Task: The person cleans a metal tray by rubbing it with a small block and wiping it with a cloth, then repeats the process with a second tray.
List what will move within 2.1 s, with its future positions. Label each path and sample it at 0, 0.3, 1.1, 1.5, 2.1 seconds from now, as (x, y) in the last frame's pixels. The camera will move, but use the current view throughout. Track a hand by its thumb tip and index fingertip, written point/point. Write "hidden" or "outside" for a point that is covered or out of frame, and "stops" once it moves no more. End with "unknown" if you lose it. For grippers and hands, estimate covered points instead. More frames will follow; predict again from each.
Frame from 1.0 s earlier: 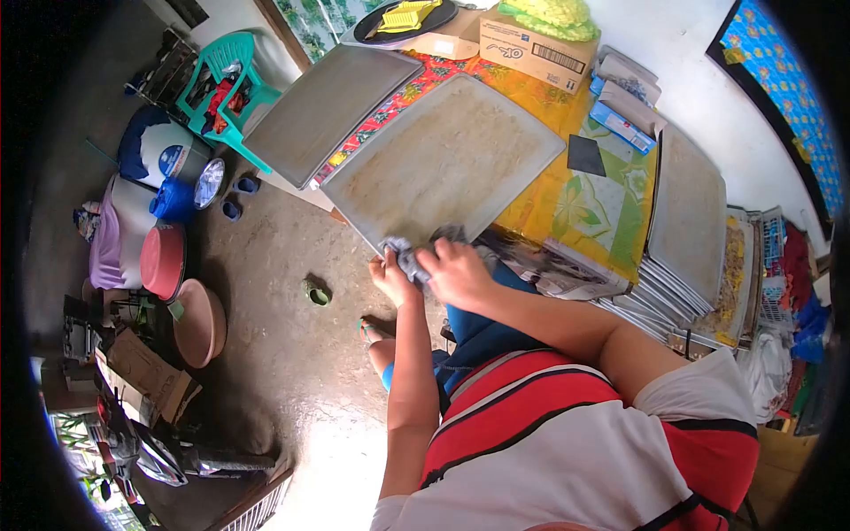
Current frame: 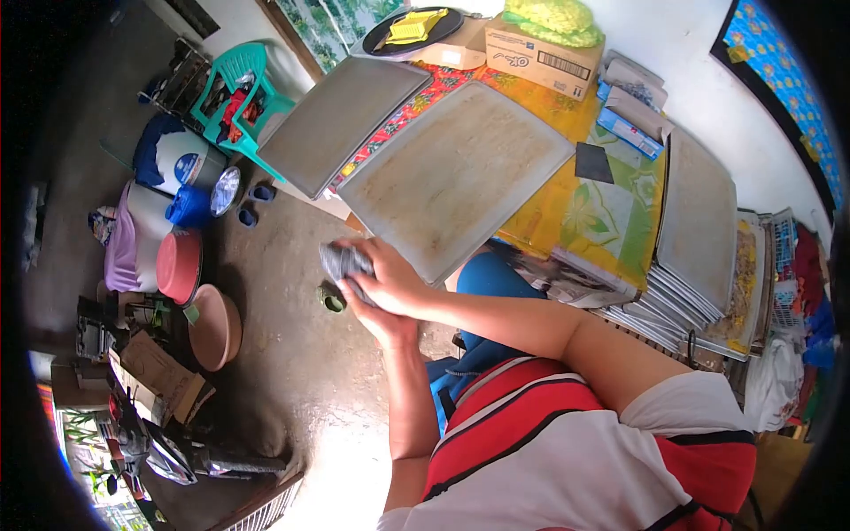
grey cloth: (344, 263) (362, 196) (526, 121) (334, 231) (504, 117)
left hand: (346, 281)/(357, 245) (392, 276)/(383, 257) (419, 279)/(393, 261) (421, 278)/(415, 267) (418, 277)/(402, 259)
right hand: (353, 273)/(347, 240) (358, 186)/(369, 164) (506, 142)/(517, 117) (345, 237)/(343, 225) (492, 143)/(500, 122)

